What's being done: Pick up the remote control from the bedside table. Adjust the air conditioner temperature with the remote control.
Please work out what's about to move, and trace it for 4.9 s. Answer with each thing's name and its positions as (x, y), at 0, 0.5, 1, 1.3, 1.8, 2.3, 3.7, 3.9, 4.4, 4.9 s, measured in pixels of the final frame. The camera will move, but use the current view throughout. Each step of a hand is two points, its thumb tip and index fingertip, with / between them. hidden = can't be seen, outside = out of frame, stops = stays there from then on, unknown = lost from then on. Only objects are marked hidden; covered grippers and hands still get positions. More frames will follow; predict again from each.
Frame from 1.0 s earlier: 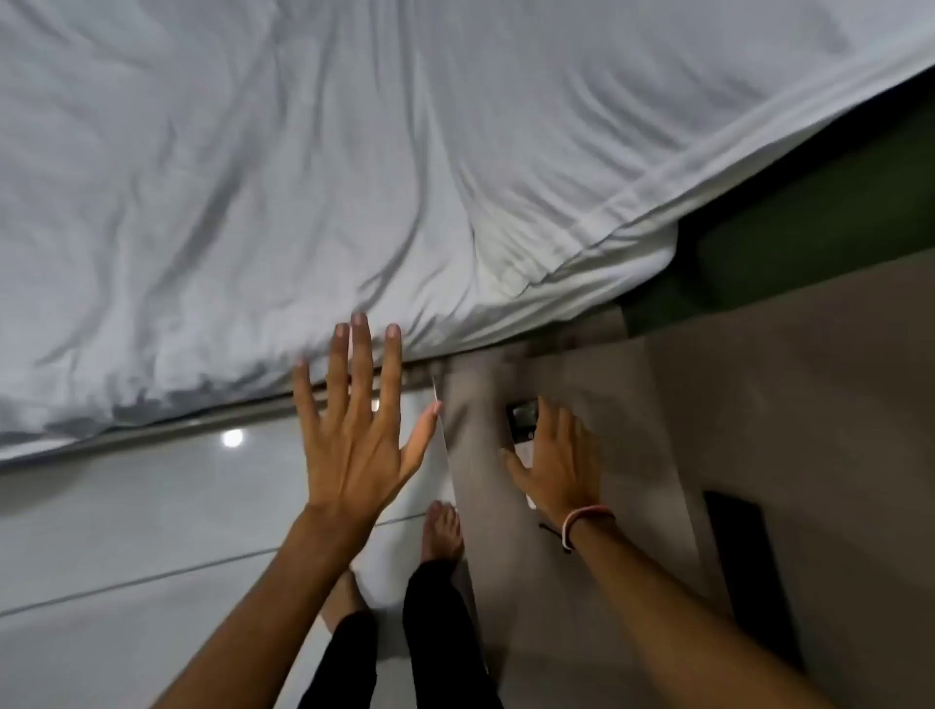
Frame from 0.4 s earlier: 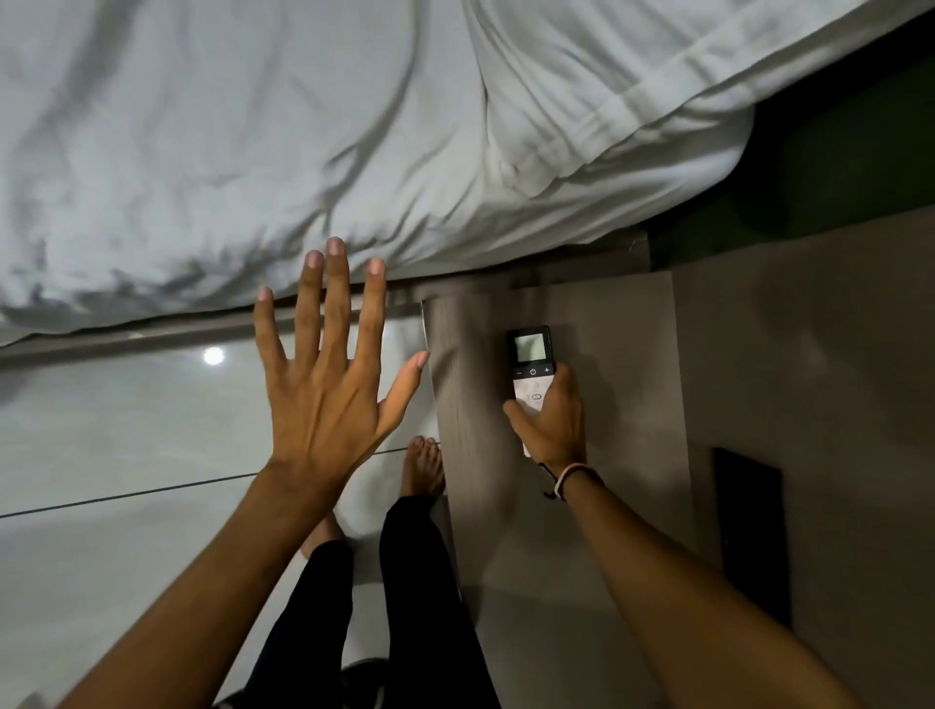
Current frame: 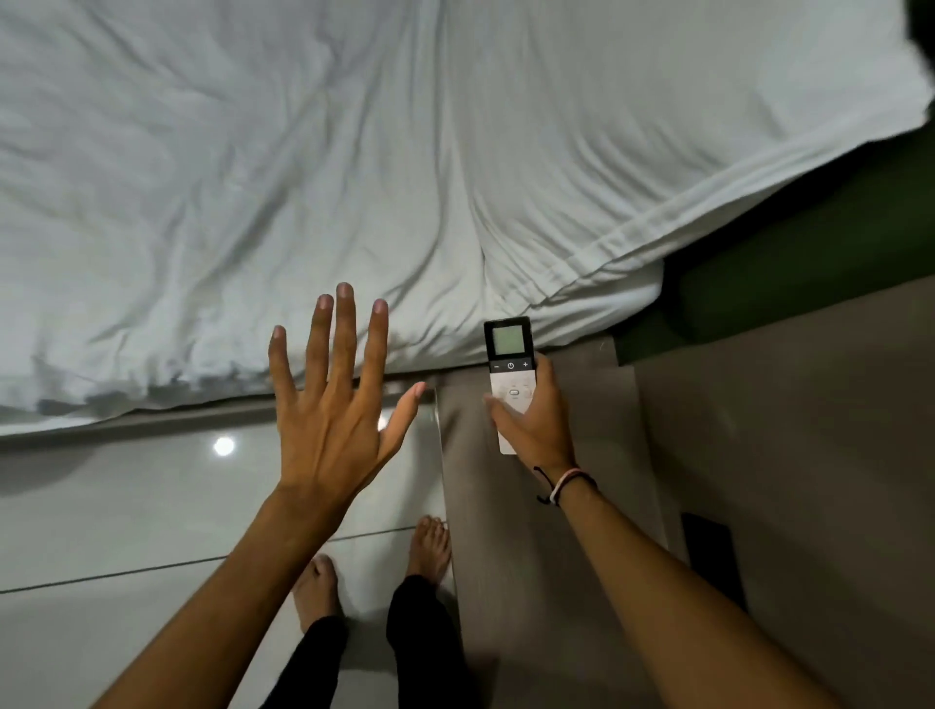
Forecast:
white and black remote control: (513, 386) outside hidden hidden hidden hidden hidden hidden hidden hidden
right hand: (489, 402)/(513, 374) outside unknown

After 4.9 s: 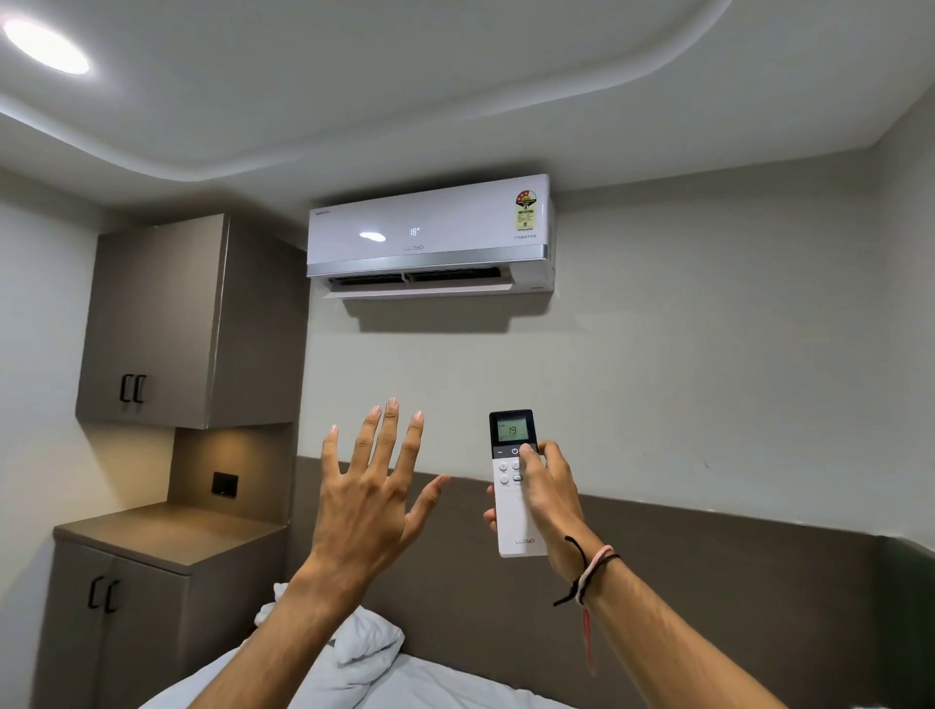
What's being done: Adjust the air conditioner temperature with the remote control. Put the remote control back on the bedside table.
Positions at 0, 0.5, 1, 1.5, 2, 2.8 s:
white and black remote control: (517, 482) (510, 477) (509, 478) (531, 497) (654, 564) outside
left hand: (440, 479)/(411, 426) (434, 478)/(404, 424) (430, 481)/(397, 433) (457, 490)/(427, 442) (586, 547)/(547, 488) outside
right hand: (524, 447)/(515, 459) (520, 442)/(508, 454) (470, 481)/(503, 457) (502, 485)/(516, 495) (617, 555)/(638, 556) outside

